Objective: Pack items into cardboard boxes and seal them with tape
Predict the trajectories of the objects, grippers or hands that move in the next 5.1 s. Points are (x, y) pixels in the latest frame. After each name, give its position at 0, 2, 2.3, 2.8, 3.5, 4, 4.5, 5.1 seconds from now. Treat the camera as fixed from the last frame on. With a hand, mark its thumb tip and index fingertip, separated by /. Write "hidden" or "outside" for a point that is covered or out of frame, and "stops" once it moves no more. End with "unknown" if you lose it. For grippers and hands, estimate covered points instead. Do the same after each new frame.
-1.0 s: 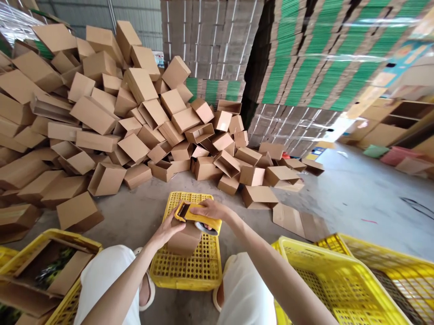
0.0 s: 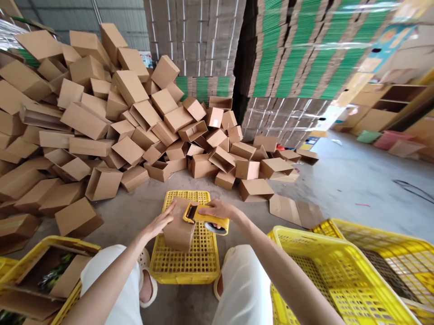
brown cardboard box: (179, 226) (179, 224) (176, 222) (175, 224) (173, 223) (188, 239) (187, 242) (188, 242)
yellow tape dispenser: (206, 218) (213, 224) (205, 219) (211, 228) (191, 221) (194, 226) (182, 228) (187, 231)
left hand: (174, 215)/(173, 202) (192, 232)/(193, 208) (178, 221)/(186, 203) (176, 224)/(186, 206) (173, 209)/(165, 191) (172, 217)/(170, 211) (163, 239)/(169, 219) (170, 250)/(172, 222)
right hand: (199, 212)/(205, 217) (206, 218)/(209, 223) (201, 212)/(203, 219) (206, 221)/(207, 227) (188, 218)/(188, 222) (186, 223)/(192, 227) (174, 223)/(180, 227) (180, 227)/(184, 230)

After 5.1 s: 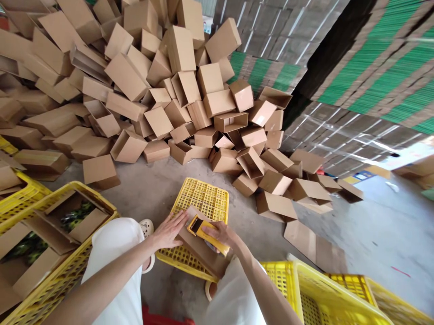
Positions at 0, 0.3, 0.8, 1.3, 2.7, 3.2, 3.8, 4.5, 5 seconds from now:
yellow tape dispenser: (208, 236) (210, 236) (218, 242) (218, 243) hidden (236, 260) (235, 261) (235, 261) (244, 269)
left hand: (181, 242)/(190, 216) (184, 248)/(196, 219) (185, 247)/(196, 219) (192, 253)/(202, 222) (200, 264)/(211, 232) (202, 267)/(215, 235) (202, 266)/(216, 236) (202, 267)/(217, 237) (202, 264)/(216, 238)
right hand: (202, 229)/(204, 232) (203, 226)/(205, 233) (210, 234)/(212, 239) (211, 235)/(212, 240) unknown

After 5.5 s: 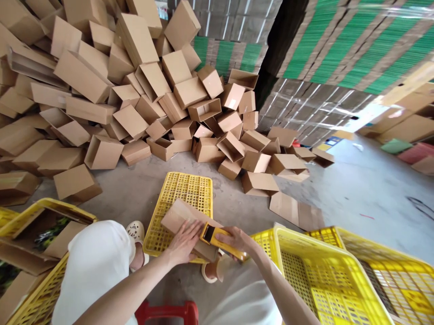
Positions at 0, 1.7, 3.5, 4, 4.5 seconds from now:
brown cardboard box: (191, 230) (169, 225) stops
yellow tape dispenser: (222, 242) (203, 241) hidden hidden (230, 260)
left hand: (198, 256)/(206, 227) (170, 253)/(186, 228) (183, 262)/(199, 232) (186, 259)/(201, 228) (187, 257)/(202, 226)
right hand: (214, 235)/(216, 238) (196, 234)/(198, 237) unknown

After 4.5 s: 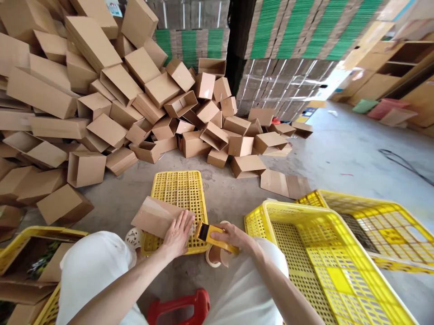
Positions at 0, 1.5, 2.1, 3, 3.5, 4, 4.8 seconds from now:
brown cardboard box: (161, 221) (166, 221) (178, 225) (170, 221) (172, 221) (173, 219) (175, 218)
yellow tape dispenser: (218, 238) hidden (197, 217) (191, 215) (196, 215) (203, 216) (221, 223)
left hand: (185, 247)/(194, 216) (180, 247)/(201, 213) (174, 236)/(174, 198) (167, 232)/(163, 211) (179, 238)/(174, 207) (182, 240)/(179, 206) (189, 242)/(184, 206)

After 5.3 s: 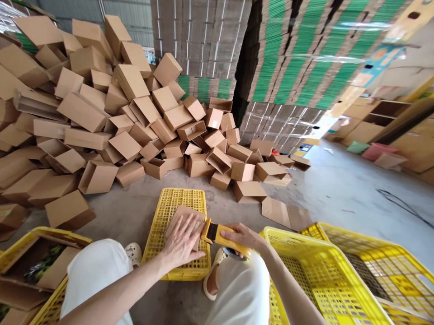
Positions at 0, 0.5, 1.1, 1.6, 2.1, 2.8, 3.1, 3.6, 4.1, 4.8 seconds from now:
brown cardboard box: (186, 229) (174, 227) (170, 226) (170, 224) (170, 225) (172, 226) (171, 225) (170, 224) (176, 230) (177, 240)
yellow tape dispenser: (212, 234) (199, 233) (187, 228) (190, 233) (189, 233) (190, 233) (192, 236) (188, 235) (197, 238) (185, 233)
left hand: (202, 253)/(203, 222) (176, 231)/(186, 213) (165, 220)/(179, 207) (162, 219)/(176, 209) (171, 210)/(179, 202) (170, 208)/(173, 195) (169, 213)/(169, 194) (170, 210)/(162, 195) (167, 214)/(165, 199) (160, 251)/(170, 226)

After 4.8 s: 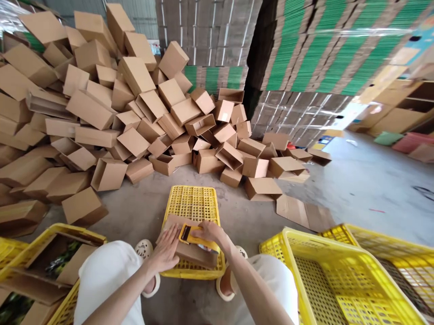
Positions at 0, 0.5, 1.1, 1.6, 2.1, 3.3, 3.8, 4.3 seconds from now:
brown cardboard box: (190, 244) (192, 244) (195, 244) (195, 243) (194, 244) (187, 248) (174, 245) (173, 245)
yellow tape dispenser: (199, 238) (205, 239) (213, 245) (223, 247) hidden hidden hidden (211, 257)
left hand: (172, 255)/(182, 228) (178, 259)/(185, 228) (183, 265)/(192, 233) (185, 265)/(195, 231) (193, 269)/(201, 237) (186, 271)/(202, 236) (178, 270)/(187, 244) (176, 271)/(188, 242)
right hand: (192, 234)/(199, 236) (196, 234)/(203, 239) (201, 241)/(205, 244) (213, 242)/(211, 240) unknown

